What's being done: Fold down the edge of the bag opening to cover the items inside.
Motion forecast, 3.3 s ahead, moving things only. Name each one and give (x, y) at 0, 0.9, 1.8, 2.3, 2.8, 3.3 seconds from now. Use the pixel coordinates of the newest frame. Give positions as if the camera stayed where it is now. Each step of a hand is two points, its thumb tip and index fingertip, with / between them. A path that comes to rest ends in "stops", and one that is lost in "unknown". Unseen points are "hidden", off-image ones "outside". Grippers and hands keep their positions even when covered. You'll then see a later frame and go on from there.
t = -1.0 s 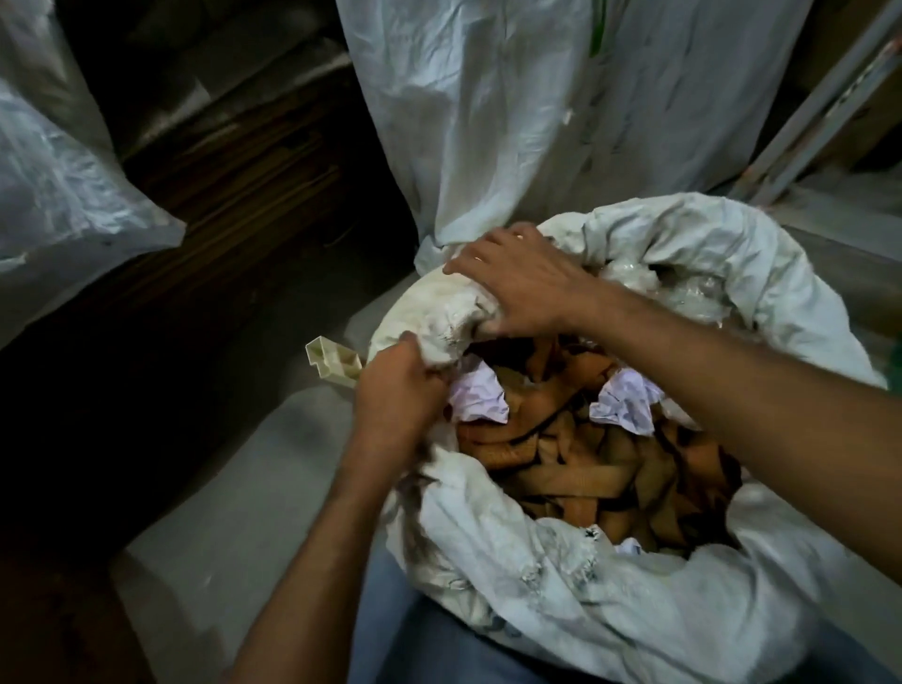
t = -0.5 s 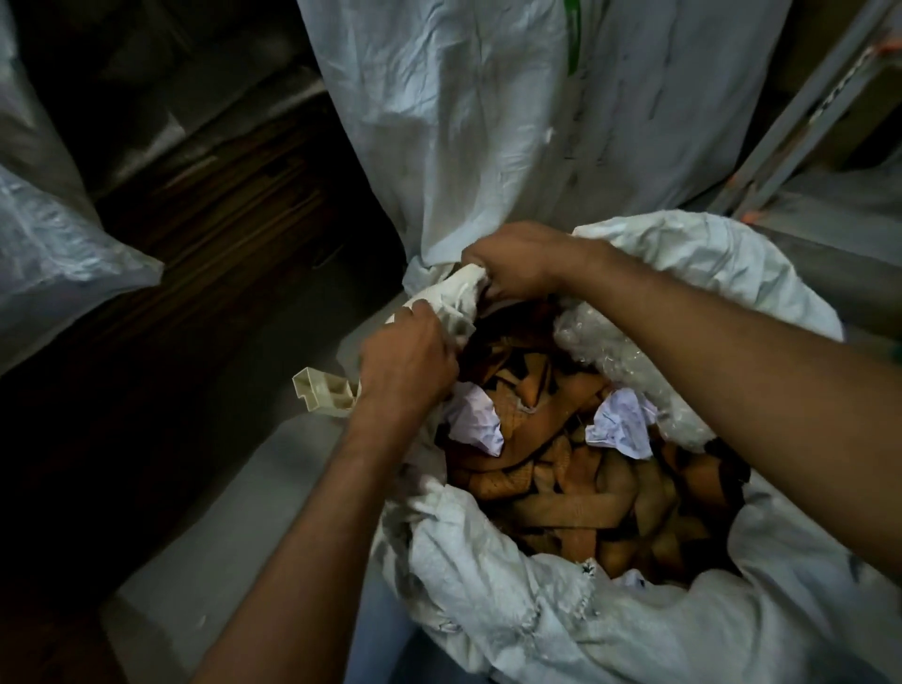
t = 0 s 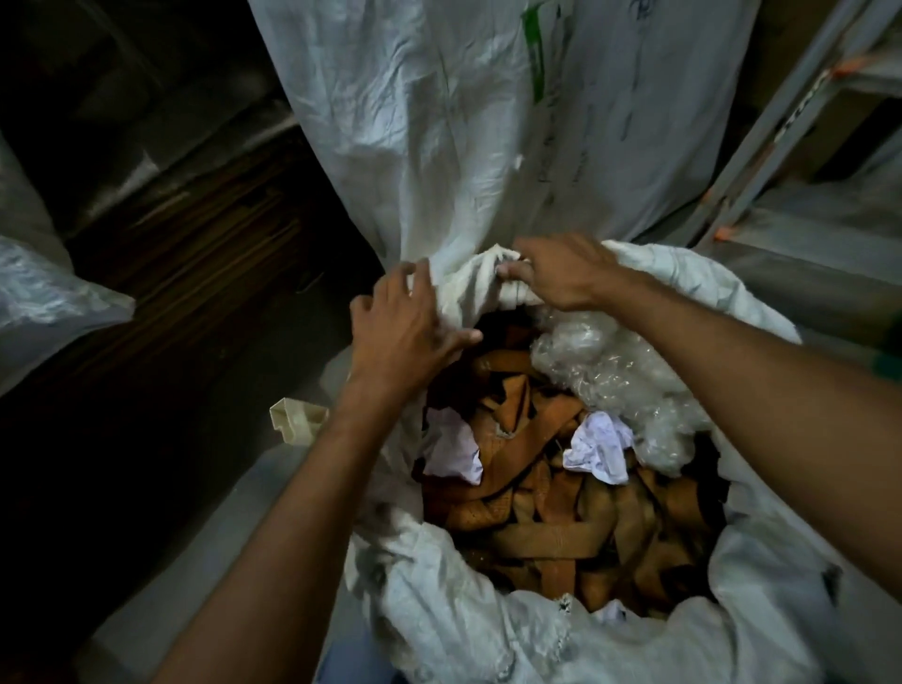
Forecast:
white woven sack of scraps: (578, 472) (598, 489) (590, 582) (617, 632) (602, 597) (619, 604)
left hand: (476, 333)/(431, 276) (518, 377)/(507, 338) (535, 643)/(533, 577) outside (538, 682)/(570, 616) outside/(556, 646)
right hand: (501, 266)/(526, 273) (600, 467)/(597, 450) (637, 648)/(623, 596) outside/(640, 662) (679, 676)/outside outside

